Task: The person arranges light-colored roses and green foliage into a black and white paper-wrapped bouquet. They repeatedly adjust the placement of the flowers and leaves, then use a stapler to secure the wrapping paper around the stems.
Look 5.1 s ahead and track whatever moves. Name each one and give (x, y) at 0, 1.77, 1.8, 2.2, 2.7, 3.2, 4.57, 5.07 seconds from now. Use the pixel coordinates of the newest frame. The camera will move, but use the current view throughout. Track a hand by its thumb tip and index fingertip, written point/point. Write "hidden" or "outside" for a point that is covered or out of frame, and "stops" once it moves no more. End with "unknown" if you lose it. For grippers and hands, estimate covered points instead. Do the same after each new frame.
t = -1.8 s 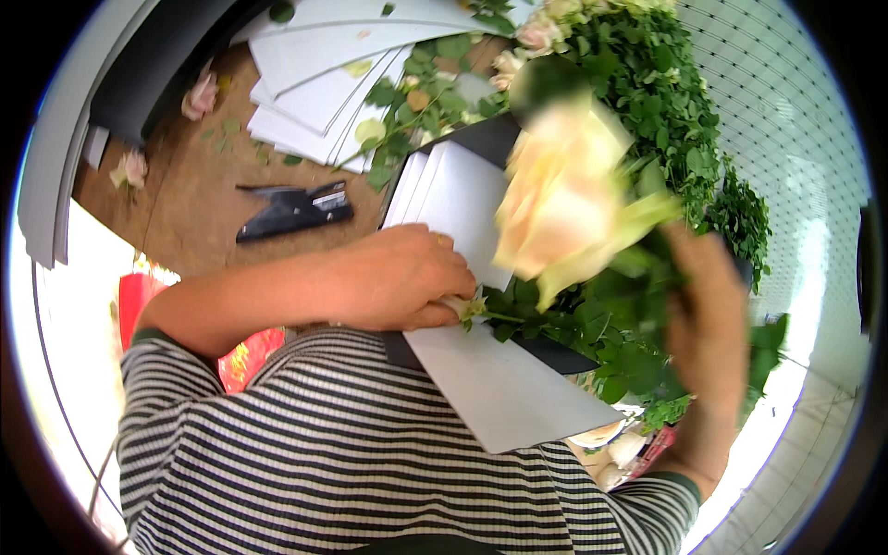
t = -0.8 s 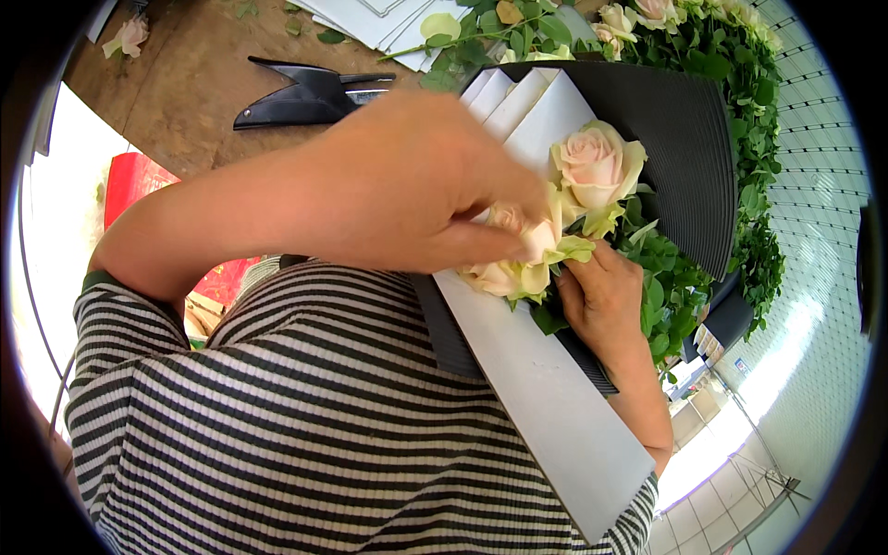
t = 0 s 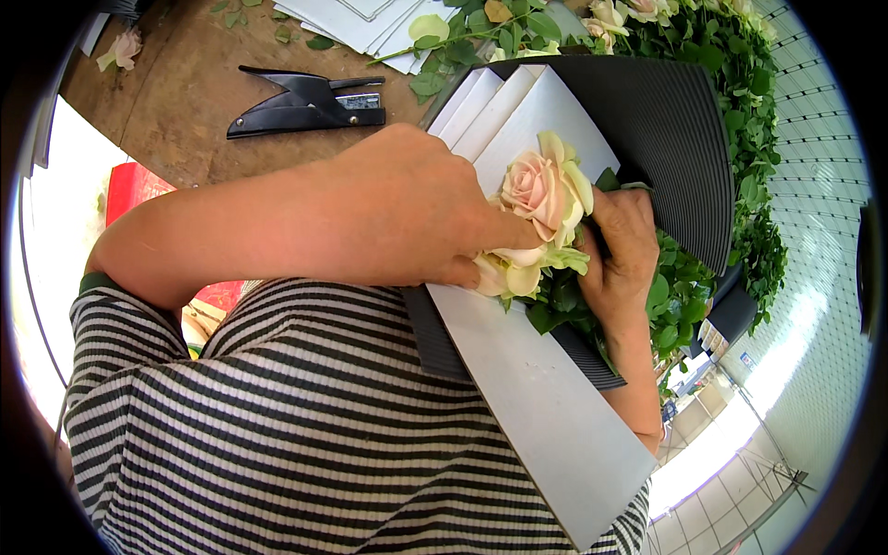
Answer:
pale pink rose: (541, 191) (554, 180) (553, 178) (547, 178) (543, 175) (540, 182) (561, 215) hidden
cream rose: hidden (657, 159) (628, 127) (658, 75) (606, 153) (568, 158) (583, 164) (558, 143)
left hand: (456, 273)/(523, 231) (473, 279)/(559, 194) (473, 282)/(554, 195) (483, 289)/(556, 198) (485, 279)/(578, 194) (475, 290)/(560, 205) (471, 282)/(562, 186) (480, 281)/(568, 202)
right hand: (579, 224)/(576, 187) (689, 312)/(699, 294) (679, 311)/(686, 293) (733, 321)/(740, 295) (674, 285)/(694, 251) (591, 197)/(591, 161) unknown

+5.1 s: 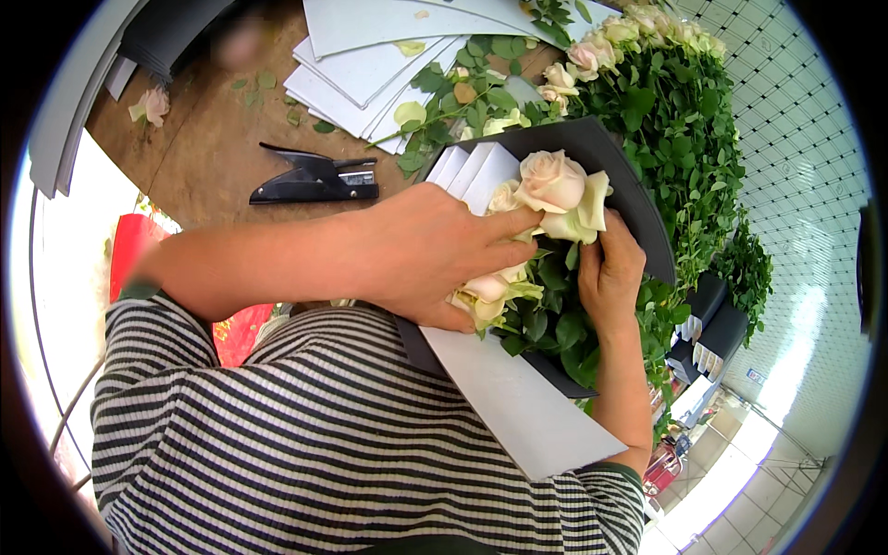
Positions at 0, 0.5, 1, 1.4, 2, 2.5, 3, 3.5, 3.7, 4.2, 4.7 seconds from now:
black corrugated wrapping paper: (617, 173) (617, 173) (617, 173) (617, 173) (590, 179) (542, 216) (537, 226) (533, 242) (538, 241) (508, 257) (509, 250)
white paper liner sheet: (524, 402) (524, 402) (563, 312) (493, 307) (511, 242) (510, 302) (476, 297) (476, 297) (476, 297) hidden hidden
blush rose with greenish outer petals: (558, 187) (542, 181) (535, 176) hidden hidden hidden hidden hidden hidden hidden hidden
left hand: (457, 315)/(521, 244) (461, 311)/(517, 240) (461, 292)/(506, 242) (539, 266)/(561, 227) (498, 305)/(541, 224) (487, 324)/(500, 257) (472, 237)/(459, 223) (483, 235)/(469, 234) (480, 228)/(472, 220) (483, 210)/(455, 222) (477, 227)/(482, 211)
right hand: (584, 228)/(581, 204) (570, 223)/(564, 203) (585, 343)/(573, 315) (561, 240)/(543, 256) (627, 232)/(647, 226) (553, 274)/(552, 244) (539, 275)/(535, 251) (524, 287)/(536, 274) (502, 381)/(519, 356) (513, 287)/(532, 279) (502, 275)/(534, 243)

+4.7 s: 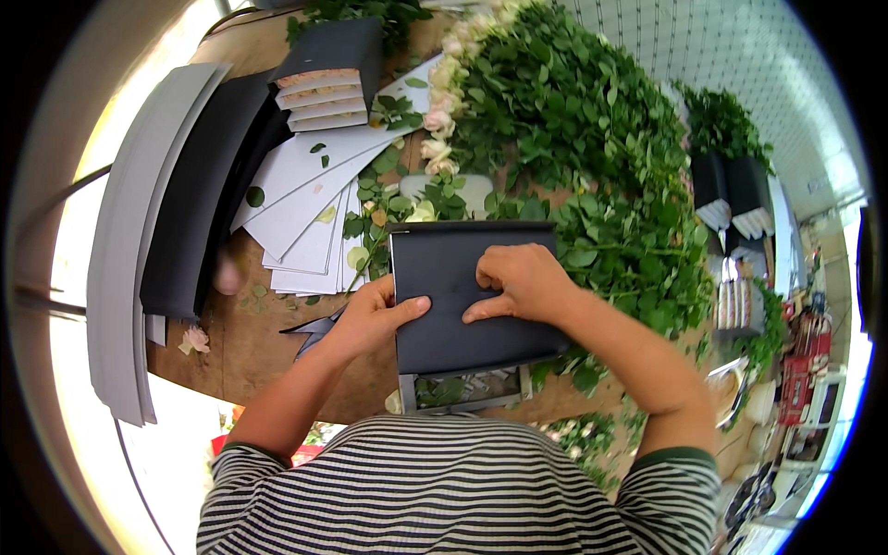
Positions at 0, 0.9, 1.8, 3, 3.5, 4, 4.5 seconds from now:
black plier stapler: (314, 330) (319, 338) (371, 317) (351, 253) (329, 378) (350, 382) (351, 383)
white paper liner sheet: hidden (414, 300) (402, 288) (412, 305) (412, 304) (412, 304) (395, 305)
left hand: (427, 302)/(431, 288) (326, 366)/(330, 318) (373, 338)/(352, 312) (337, 252)/(342, 227) (331, 360)/(347, 334) (345, 377)/(350, 342) (324, 374)/(334, 345)
right hand: (475, 319)/(485, 280) (474, 301)/(476, 210) (479, 296)/(473, 210) (480, 303)/(481, 211) (477, 299)/(478, 207) (479, 292)/(478, 204) (473, 294)/(469, 211)

